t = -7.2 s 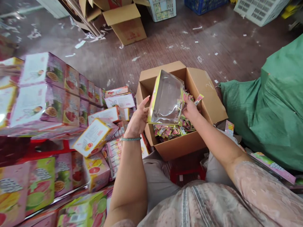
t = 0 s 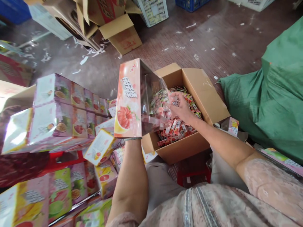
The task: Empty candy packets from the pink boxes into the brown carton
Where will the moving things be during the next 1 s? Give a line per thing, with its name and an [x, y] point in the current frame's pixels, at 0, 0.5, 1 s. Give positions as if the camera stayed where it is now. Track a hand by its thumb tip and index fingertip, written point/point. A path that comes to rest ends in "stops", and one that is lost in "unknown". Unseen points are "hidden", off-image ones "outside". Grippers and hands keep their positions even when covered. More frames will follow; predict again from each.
pink candy box with red fruit picture: [140, 99] [145, 96] [144, 99]
right hand: [165, 105]/[171, 98] [172, 104]/[176, 97] [172, 102]/[178, 97]

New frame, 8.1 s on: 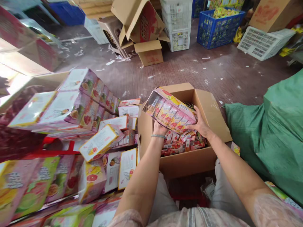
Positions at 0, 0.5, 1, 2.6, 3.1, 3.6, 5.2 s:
pink and yellow grapefruit candy box: [170, 110] [180, 111] [178, 113] hidden hidden hidden hidden
white-backed candy box with yellow edges: hidden hidden hidden hidden [141, 150] [144, 152] [133, 175]
open brown carton of candy packets: [184, 131] [184, 131] [184, 131] [184, 131] [184, 131] [184, 131] [176, 124]
right hand: [186, 126]/[193, 104] [192, 114]/[197, 96] [196, 116]/[197, 94] unknown

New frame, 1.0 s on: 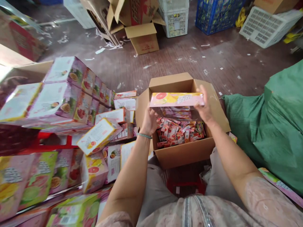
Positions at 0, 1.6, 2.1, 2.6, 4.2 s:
white-backed candy box with yellow edges: hidden hidden [140, 142] [143, 144] [132, 166]
open brown carton of candy packets: [180, 123] [180, 123] [180, 123] [180, 123] [175, 116]
left hand: [149, 103]/[160, 106] [120, 114]/[122, 117] [145, 149]/[137, 148] [156, 152]/[144, 142] [136, 172]/[128, 164]

